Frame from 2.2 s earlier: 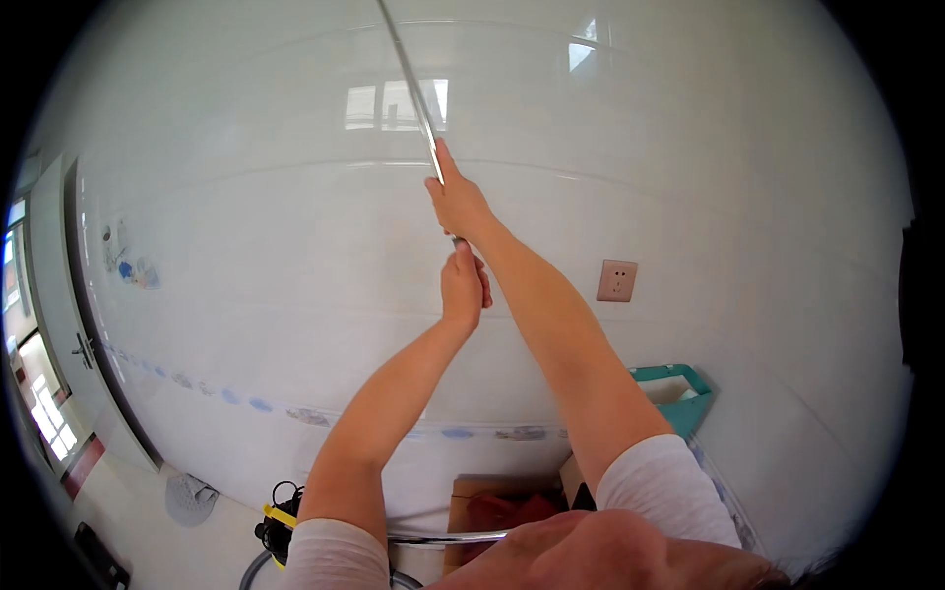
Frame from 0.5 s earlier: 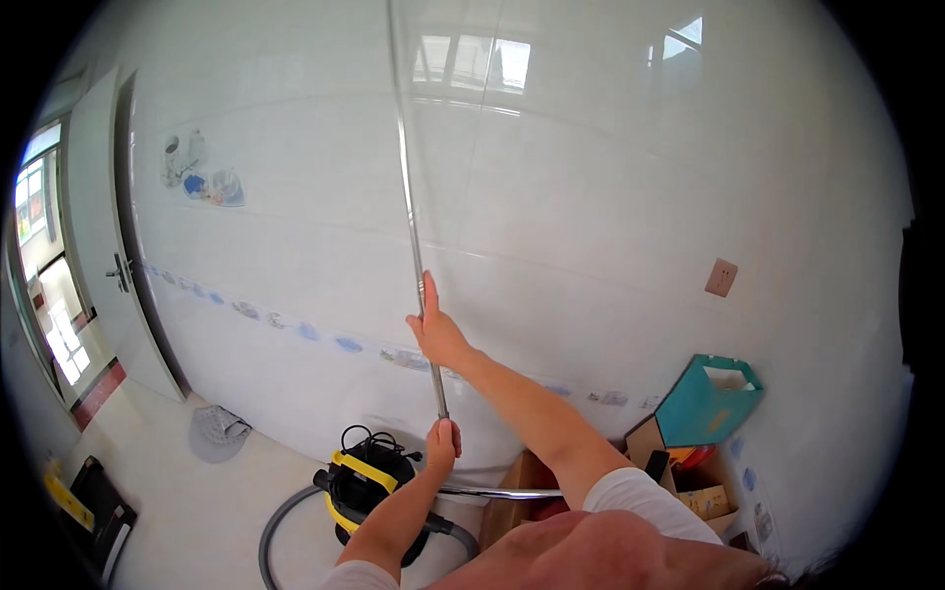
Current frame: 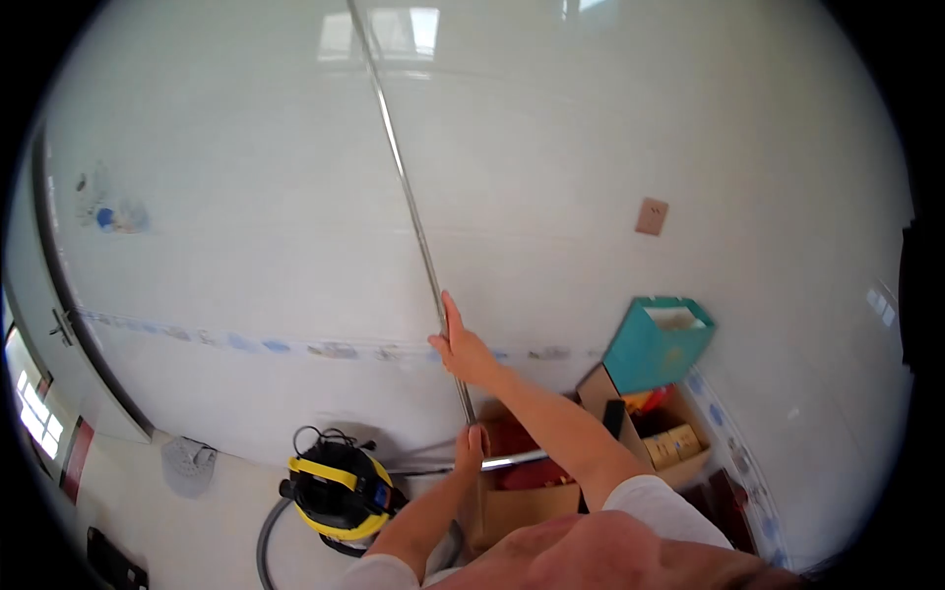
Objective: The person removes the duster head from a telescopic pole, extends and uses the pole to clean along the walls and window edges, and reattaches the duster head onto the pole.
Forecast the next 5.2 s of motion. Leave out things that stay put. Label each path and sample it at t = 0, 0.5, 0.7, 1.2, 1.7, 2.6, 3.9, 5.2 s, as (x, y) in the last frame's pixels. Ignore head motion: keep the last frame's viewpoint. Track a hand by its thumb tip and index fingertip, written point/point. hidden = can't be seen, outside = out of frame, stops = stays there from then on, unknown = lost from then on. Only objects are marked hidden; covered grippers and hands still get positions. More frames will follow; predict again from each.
telescopic metal pole with gray duster head: (405, 184) (596, 232) (627, 251) (575, 229) (321, 280) (460, 339) (60, 388) (75, 164)
left hand: (474, 424)/(483, 438) (544, 396)/(543, 408) (553, 386)/(543, 395) (478, 417)/(468, 424) (313, 534)/(314, 534) outside outside (91, 385)/(102, 396)
right hand: (435, 341)/(450, 295) (568, 298)/(586, 278) (595, 288)/(609, 278) (514, 311)/(532, 296) (280, 464)/(294, 438) (408, 587)/(415, 559) (127, 566)/(130, 549) (73, 313)/(85, 279)

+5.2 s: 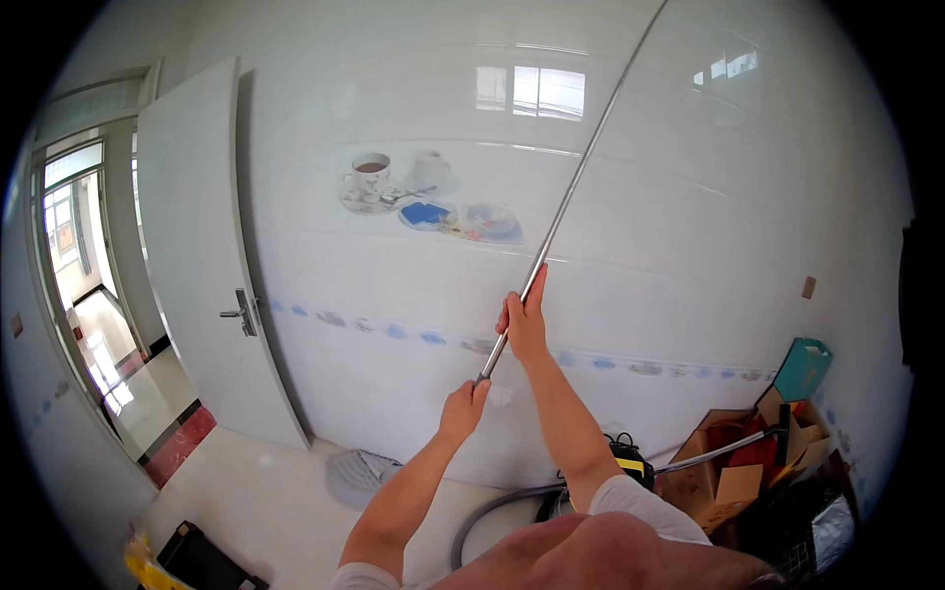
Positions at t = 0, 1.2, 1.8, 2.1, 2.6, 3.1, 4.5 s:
telescopic metal pole with gray duster head: (586, 159) (400, 96) (422, 71) (341, 82) (263, 124) (319, 136) (333, 186)
left hand: (486, 381)/(477, 396) (399, 206)/(406, 229) (396, 142)/(398, 159) (334, 147)/(338, 163) (281, 187)/(292, 200) (331, 245)/(338, 258) (309, 376)/(312, 385)
right hand: (512, 298)/(546, 269) (395, 142)/(413, 117) (423, 86)/(451, 67) (344, 93)/(365, 69) (271, 145)/(279, 123) (315, 191)/(328, 168) (304, 229)/(323, 208)

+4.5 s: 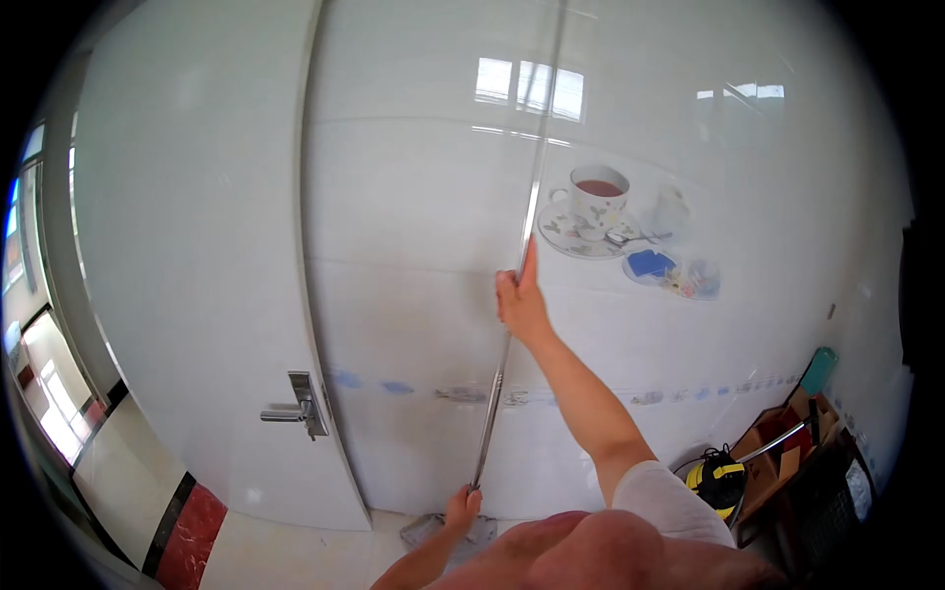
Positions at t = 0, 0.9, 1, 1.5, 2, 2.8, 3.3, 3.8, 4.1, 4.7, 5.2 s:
telescopic metal pole with gray duster head: (533, 199) (554, 233) (604, 237) (671, 233) (470, 174) (429, 117) (364, 67) (254, 65) (254, 100) (258, 114) (251, 111)
white door with metal handle: (199, 258) (199, 258) (199, 258) (199, 258) (199, 258) (175, 262) (186, 237) (148, 233) (93, 271) (35, 363) (35, 363)
left hand: (478, 490)/(478, 498) (528, 518)/(525, 525) (529, 514)/(525, 520) (499, 480)/(490, 482) (409, 489)/(411, 490) (340, 309)/(333, 301) (316, 318)/(310, 315) (260, 380)/(244, 386) (217, 417)/(205, 424) (238, 322)/(220, 299) (253, 213)/(267, 221)
right hand: (504, 275)/(539, 239) (546, 340)/(566, 301) (578, 344)/(598, 312) (606, 312)/(629, 293) (417, 299)/(433, 269) (422, 200)/(435, 173) (360, 87)/(367, 67) (269, 95)/(267, 81) (257, 114)/(259, 100) (259, 118)/(262, 103) (246, 128)/(262, 106)

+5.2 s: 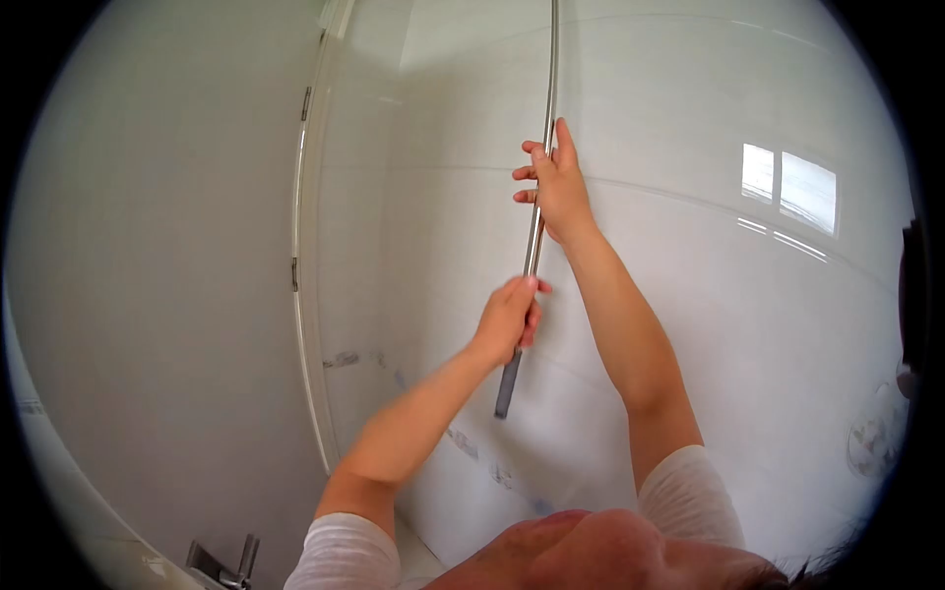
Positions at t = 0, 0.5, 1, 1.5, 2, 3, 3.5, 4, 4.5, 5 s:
telescopic metal pole with gray duster head: (549, 125) (444, 99) (422, 155) (461, 194) (626, 246) (318, 237) (353, 238) (330, 218) (341, 259) (350, 373)
left hand: (533, 276)/(548, 293) (445, 177)/(458, 193) (417, 249)/(425, 264) (432, 369)/(432, 375) (479, 504)/(476, 504) (324, 442)/(326, 448) (352, 457)/(353, 461) (348, 403)/(352, 411) (344, 480)/(343, 484) outside
right hand: (541, 148)/(563, 126) (439, 121)/(457, 98) (412, 198)/(429, 175) (445, 249)/(470, 228) (558, 329)/(590, 296) (298, 302)/(313, 274) (330, 321)/(344, 296) (317, 259)/(329, 233) (318, 347)/(333, 319) (311, 478)/(311, 464)

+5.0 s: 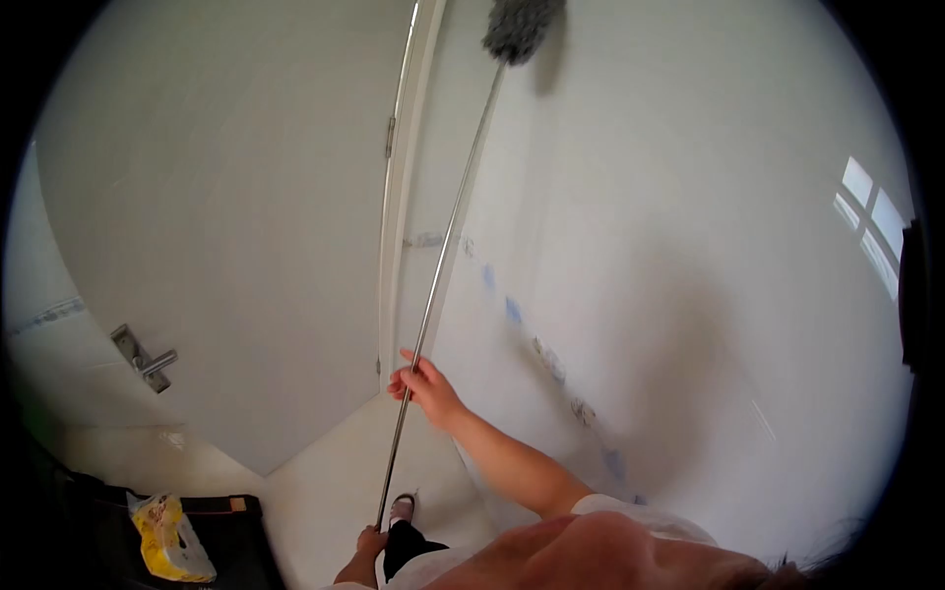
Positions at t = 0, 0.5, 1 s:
telescopic metal pole with gray duster head: (444, 251) (380, 403) (254, 482)
left hand: (387, 533)/(376, 531) outside outside
right hand: (404, 372)/(400, 355) (349, 434)/(338, 432) (196, 501)/(207, 517)

